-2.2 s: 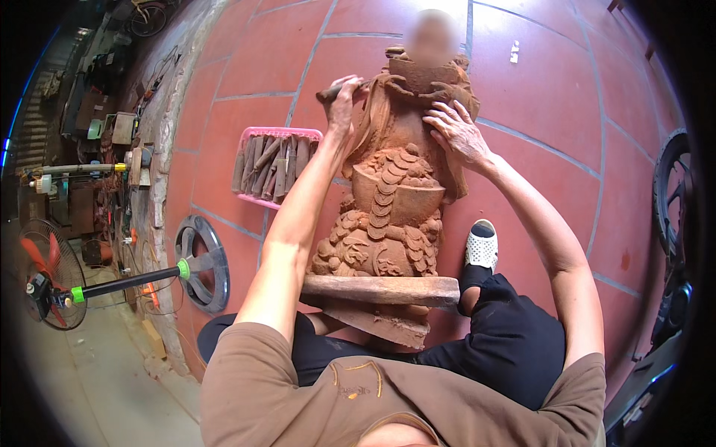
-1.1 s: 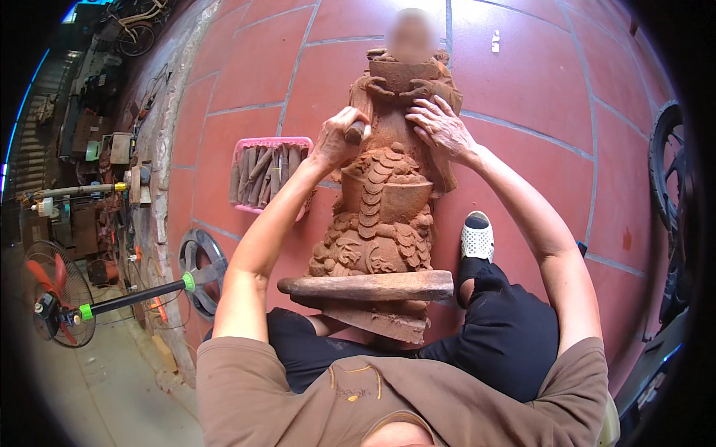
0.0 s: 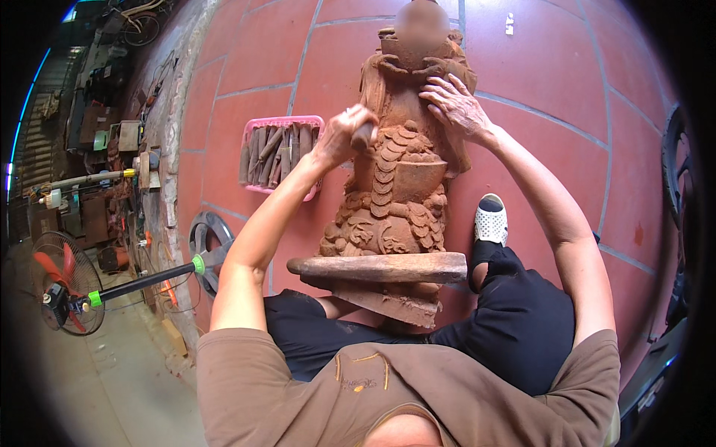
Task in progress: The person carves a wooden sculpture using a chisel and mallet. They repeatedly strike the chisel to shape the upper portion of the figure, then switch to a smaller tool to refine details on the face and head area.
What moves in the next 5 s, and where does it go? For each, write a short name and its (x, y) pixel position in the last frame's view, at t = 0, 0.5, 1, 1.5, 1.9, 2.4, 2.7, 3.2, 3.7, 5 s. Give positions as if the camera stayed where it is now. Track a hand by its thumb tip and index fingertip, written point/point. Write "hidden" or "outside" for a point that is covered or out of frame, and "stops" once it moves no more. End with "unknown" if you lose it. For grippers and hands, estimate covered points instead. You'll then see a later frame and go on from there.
wood-handled chisel: (365, 133) (350, 134) (341, 134) (359, 98) (355, 78) (345, 92) (376, 98) (339, 91) (346, 93) (335, 101)
long wooden mallet: (378, 268) (378, 268) (378, 268) (378, 268) (381, 267) (379, 262) (313, 155) (273, 149) (288, 145) (277, 146)
left hand: (374, 132)/(373, 122) (364, 133)/(366, 121) (357, 139)/(360, 126) (355, 123)/(354, 104) (346, 273)/(354, 241) (351, 285)/(367, 252) (302, 209)/(301, 183) (282, 165)/(279, 151) (299, 166)/(295, 151) (291, 160)/(290, 155)
right hand: (430, 106)/(423, 92) (430, 105)/(422, 91) (430, 105)/(422, 90) (345, 115)/(340, 99) (342, 92)/(344, 74) (343, 102)/(331, 79) (357, 87)/(341, 63) (343, 105)/(336, 86) (348, 102)/(335, 75) (336, 114)/(323, 88)

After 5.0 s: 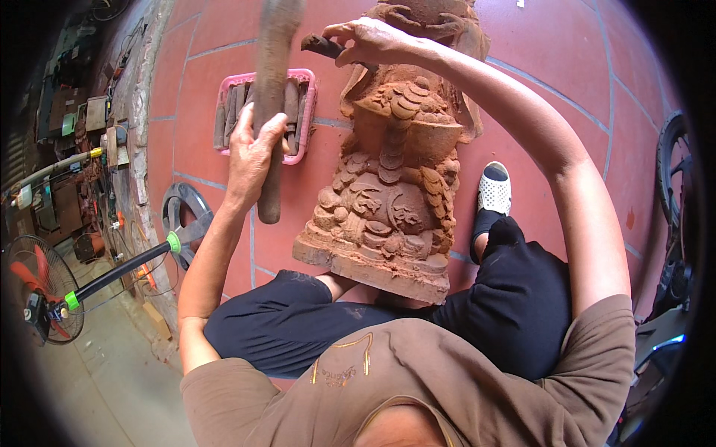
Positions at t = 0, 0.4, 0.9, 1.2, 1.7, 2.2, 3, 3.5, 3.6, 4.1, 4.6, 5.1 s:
wood-handled chisel: (335, 51) (336, 50) (334, 50) (333, 52) (350, 54) (339, 50) (335, 55) stops
left hand: (285, 117)/(281, 111) (280, 114)/(279, 109) (293, 116)/(288, 110) (289, 117)/(287, 115) (286, 114)/(285, 109) (270, 112)/(269, 105) (286, 117)/(284, 113) (276, 113)/(277, 109) stops
right hand: (335, 66)/(320, 37) (338, 64)/(323, 35) (337, 64)/(322, 34) (336, 68)/(322, 41) (353, 67)/(341, 41) (338, 62)/(326, 38) (337, 65)/(323, 40) (333, 69)/(326, 42) (334, 70)/(326, 43) (335, 76)/(324, 48) (335, 77)/(320, 48) (336, 69)/(320, 42)

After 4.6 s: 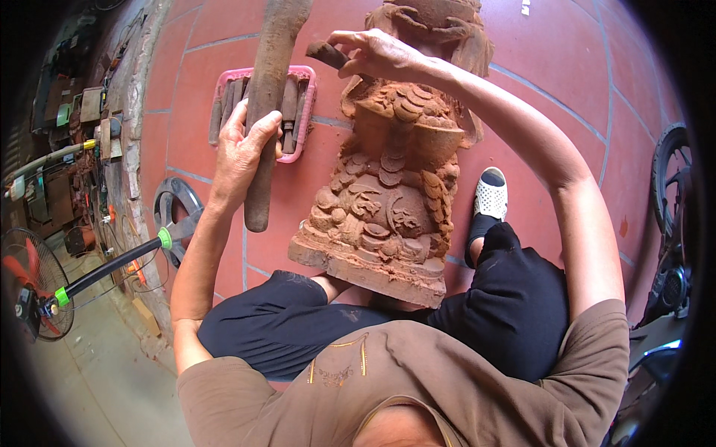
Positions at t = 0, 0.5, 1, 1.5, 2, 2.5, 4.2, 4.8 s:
wood-handled chisel: (336, 58) (337, 53) (343, 53) (344, 56) (344, 56) (338, 57) (346, 42) (334, 56)
long wooden mallet: (265, 103) (268, 104) (277, 101) (278, 103) (283, 104) (281, 105) (259, 103) (261, 108)
left hand: (276, 113)/(274, 111) (280, 115)/(278, 113) (289, 116)/(288, 113) (291, 123)/(287, 111) (295, 127)/(289, 107) (293, 120)/(289, 114) (269, 111)/(269, 109) (278, 121)/(274, 110)
right hand: (338, 75)/(325, 45) (340, 67)/(324, 38) (347, 68)/(330, 37) (348, 66)/(332, 39) (348, 71)/(329, 40) (341, 72)/(327, 44) (346, 54)/(340, 26) (332, 72)/(328, 42)

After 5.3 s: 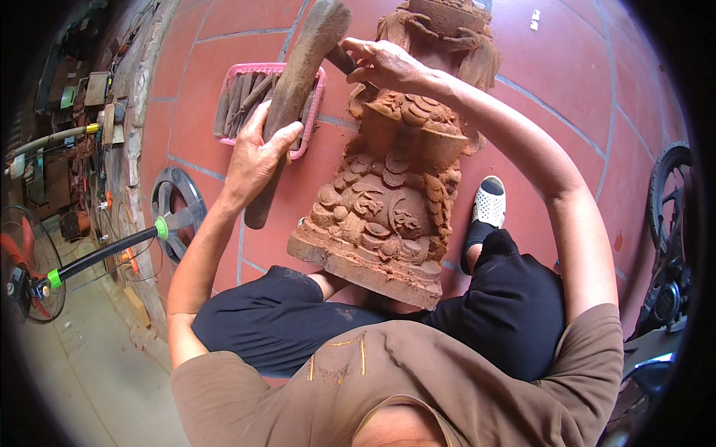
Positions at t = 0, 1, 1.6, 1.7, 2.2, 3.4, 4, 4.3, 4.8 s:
wood-handled chisel: (347, 64) (368, 63) (353, 73) (363, 75) (392, 65) (514, 50) (517, 106) (505, 84) (516, 88)
long wooden mallet: (285, 108) (271, 115) (265, 124) (265, 124) (284, 106) (339, 126) (366, 165) (375, 169) (379, 167)
left hand: (297, 125)/(289, 103) (285, 127)/(280, 106) (276, 140)/(271, 120) (275, 140)/(270, 120) (290, 131)/(285, 108) (337, 162)/(332, 127) (361, 203)/(358, 150) (380, 201)/(371, 149) (382, 199)/(372, 151)
right hand: (346, 80)/(341, 51) (366, 84)/(356, 64) (354, 91)/(343, 65) (364, 93)/(354, 67) (388, 78)/(380, 57) (496, 52)/(503, 39) (496, 94)/(498, 87) (489, 77)/(492, 72) (495, 79)/(498, 73)

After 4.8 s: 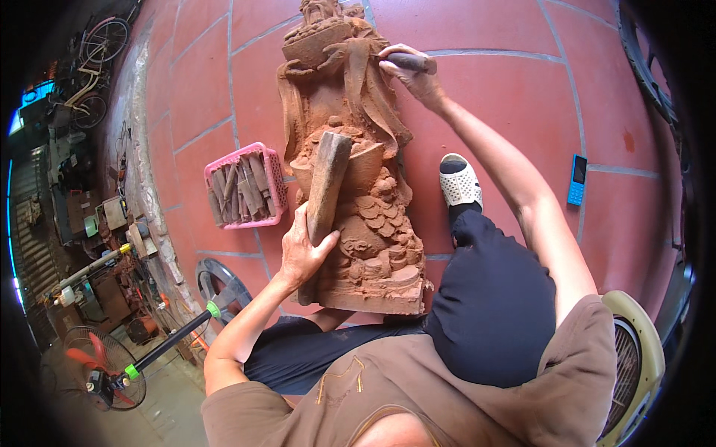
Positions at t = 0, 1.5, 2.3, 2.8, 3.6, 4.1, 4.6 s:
wood-handled chisel: (407, 61) (428, 59) (401, 72) (392, 68) (394, 48) (383, 40) (381, 38)
right hand: (383, 69)/(383, 61) (400, 66)/(399, 61) (377, 76)/(375, 71) (373, 75)/(367, 69) (370, 60)/(366, 52) (365, 51)/(356, 43) (362, 51)/(354, 43)

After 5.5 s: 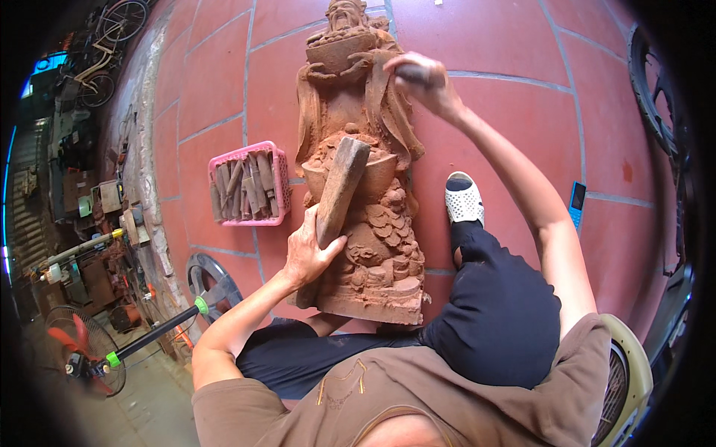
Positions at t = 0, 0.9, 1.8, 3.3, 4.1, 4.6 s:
wood-handled chisel: (413, 73) (413, 110) (430, 88) (430, 97) (442, 139) (441, 137)
right hand: (398, 78)/(389, 68) (400, 109)/(397, 101) (405, 87)/(405, 87) (406, 101)/(406, 99) (417, 138)/(419, 135) (415, 136)/(418, 132)

